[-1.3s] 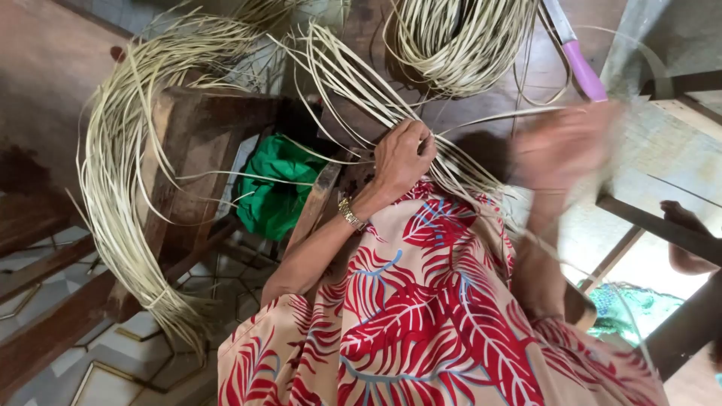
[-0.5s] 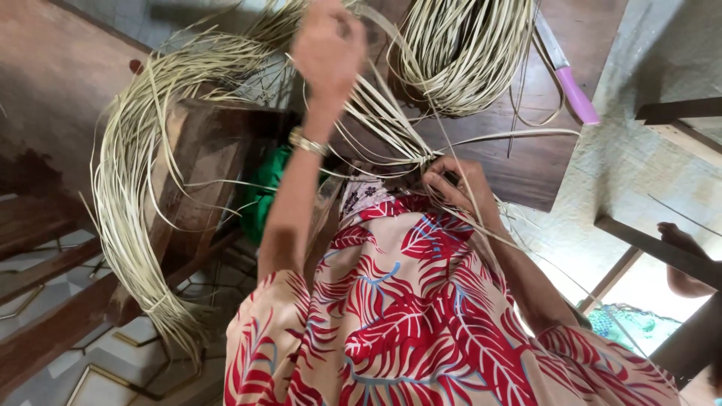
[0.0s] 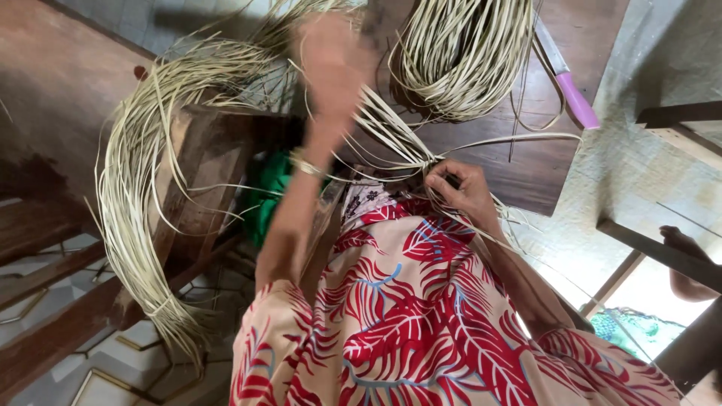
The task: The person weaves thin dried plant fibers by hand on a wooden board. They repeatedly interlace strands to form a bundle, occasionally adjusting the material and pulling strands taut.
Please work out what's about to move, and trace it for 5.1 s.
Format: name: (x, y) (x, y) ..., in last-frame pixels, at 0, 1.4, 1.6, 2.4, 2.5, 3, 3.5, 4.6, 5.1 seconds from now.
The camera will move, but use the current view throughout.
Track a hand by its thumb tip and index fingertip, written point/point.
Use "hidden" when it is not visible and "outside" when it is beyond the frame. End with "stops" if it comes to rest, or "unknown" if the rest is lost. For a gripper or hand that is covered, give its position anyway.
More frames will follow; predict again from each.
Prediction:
long thin dried fiber strand: hidden (468, 236) (465, 233) (502, 228) (506, 179) (491, 147) (483, 137) (492, 162) (503, 168)
left hand: (326, 23)/(335, 47) (445, 181)/(444, 180) (434, 193)/(434, 192) (386, 205)/(376, 214) (377, 201)/(373, 210) (372, 204)/(366, 213) (360, 198)/(362, 204) (429, 163)/(425, 167) (402, 150)/(403, 138)
right hand: (427, 176)/(429, 184) (481, 156)/(445, 161) (467, 162)/(444, 162) (642, 180)/(618, 189) (662, 135)/(648, 129) (623, 79)/(608, 84) (623, 67)/(606, 74) (437, 189)/(439, 188) (446, 173)/(448, 170)

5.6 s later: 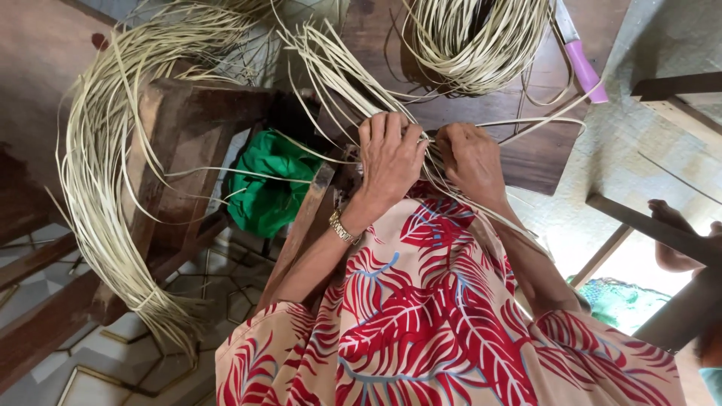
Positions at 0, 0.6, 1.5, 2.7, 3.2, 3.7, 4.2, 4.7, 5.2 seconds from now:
partly woven bundle of dried fibers: (428, 144) (434, 149) (440, 146) (441, 146) (438, 145) (439, 144) (440, 144) (445, 147) (443, 150)
long thin dried fiber strand: (504, 142) (525, 135) (527, 143) (522, 153) (498, 131) (490, 139) (508, 138) (475, 129) (484, 127)
left hand: (427, 142)/(415, 131) (424, 145)/(416, 146) (439, 140)/(431, 144) (440, 138)/(431, 144) (430, 137)/(427, 145) (435, 146)/(428, 144) (434, 143)/(426, 144) (451, 135)/(447, 139) (458, 135)/(458, 140)
right hand: (439, 142)/(443, 139) (456, 138)/(465, 135) (455, 146)/(464, 143) (451, 140)/(459, 139) (533, 125)/(544, 126) (513, 135)/(511, 125) (457, 143)/(451, 140) (459, 140)/(455, 135) (470, 135)/(468, 140)

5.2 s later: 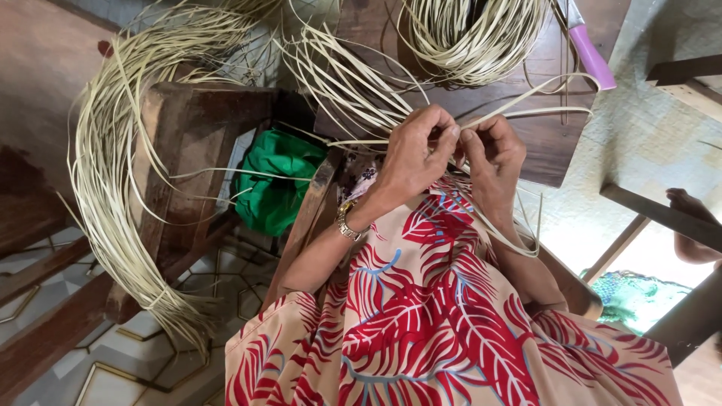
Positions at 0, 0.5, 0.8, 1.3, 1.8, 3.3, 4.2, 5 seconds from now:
left hand: (452, 128)/(453, 134) (454, 133)/(454, 138) (454, 132)/(455, 141) (443, 125)/(444, 133) (430, 136)/(419, 140) (427, 140)/(422, 142) (437, 137)/(435, 135) (433, 136)/(431, 135)
right hand: (466, 128)/(464, 133) (467, 129)/(464, 126) (469, 132)/(464, 128) (481, 130)/(480, 127) (442, 139)/(440, 132) (437, 164)/(440, 164) (457, 128)/(454, 136) (443, 156)/(447, 158)

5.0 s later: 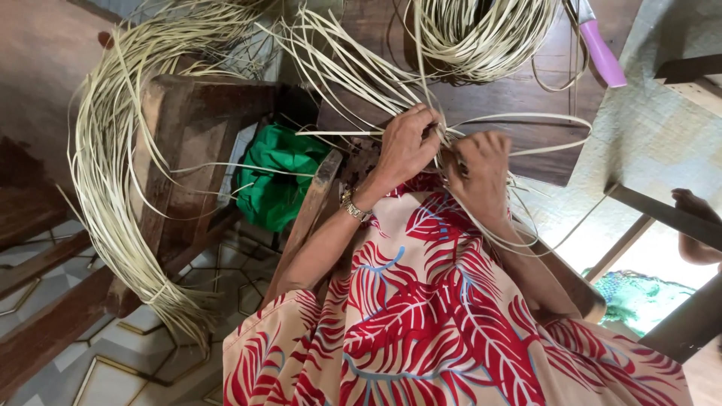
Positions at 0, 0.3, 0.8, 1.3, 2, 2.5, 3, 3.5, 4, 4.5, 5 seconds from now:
partly woven bundle of dried fibers: (443, 134) (443, 133) (442, 126) (443, 123) (439, 136) (438, 127) (452, 111) (475, 101) (482, 138) (465, 88) (455, 94)
left hand: (439, 132)/(437, 130) (439, 132)/(438, 130) (439, 129)/(435, 131) (437, 131)/(439, 128) (447, 143)/(443, 130) (441, 122)/(441, 134) (447, 101)/(451, 95) (392, 119)/(401, 131) (361, 50)/(374, 42) (307, 40)/(239, 10) (449, 95)/(440, 99)
right hand: (448, 152)/(453, 155) (465, 151)/(465, 150) (663, 106)/(640, 93) (444, 125)/(445, 121) (523, 153)/(511, 163) (471, 136)/(497, 95) (441, 144)/(455, 126) (471, 120)/(464, 134) (488, 153)/(499, 159) (474, 106)/(479, 113) (473, 118)/(478, 108)

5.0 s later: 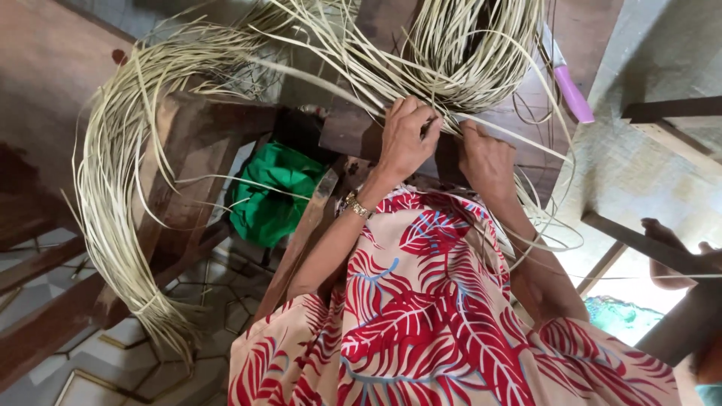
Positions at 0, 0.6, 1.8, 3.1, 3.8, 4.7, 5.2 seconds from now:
partly woven bundle of dried fibers: (447, 121) (439, 130) (434, 143) (433, 144) (434, 145) (435, 147) (435, 141)
left hand: (442, 121)/(434, 124) (438, 135)/(431, 138) (427, 147)/(423, 147) stops
right hand: (462, 143)/(467, 134) (457, 142)/(453, 126) (431, 158)/(432, 159) (431, 162)/(436, 158) (437, 155)/(439, 156) (438, 157)/(438, 158) (446, 135)/(441, 146)

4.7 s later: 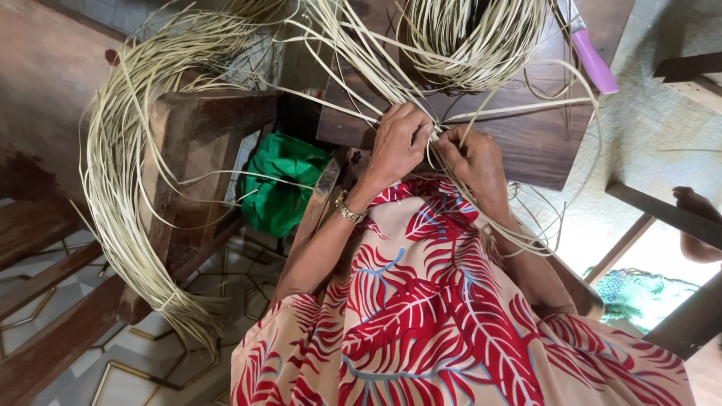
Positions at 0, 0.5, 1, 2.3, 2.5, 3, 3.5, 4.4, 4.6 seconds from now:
left hand: (430, 128)/(424, 133) (431, 128)/(426, 133) (431, 138)/(428, 133) (426, 137)/(432, 128) (431, 129)/(432, 126) (432, 135)/(430, 131) (436, 135)/(430, 130) (434, 140)/(426, 130) (444, 140)/(428, 133)
right hand: (439, 143)/(439, 144) (445, 120)/(440, 132) (506, 117)/(503, 119) (469, 117)/(448, 116) (552, 113)/(523, 89) (448, 121)/(442, 115) (438, 120)/(438, 121) (419, 169)/(439, 146) (420, 160)/(430, 156)

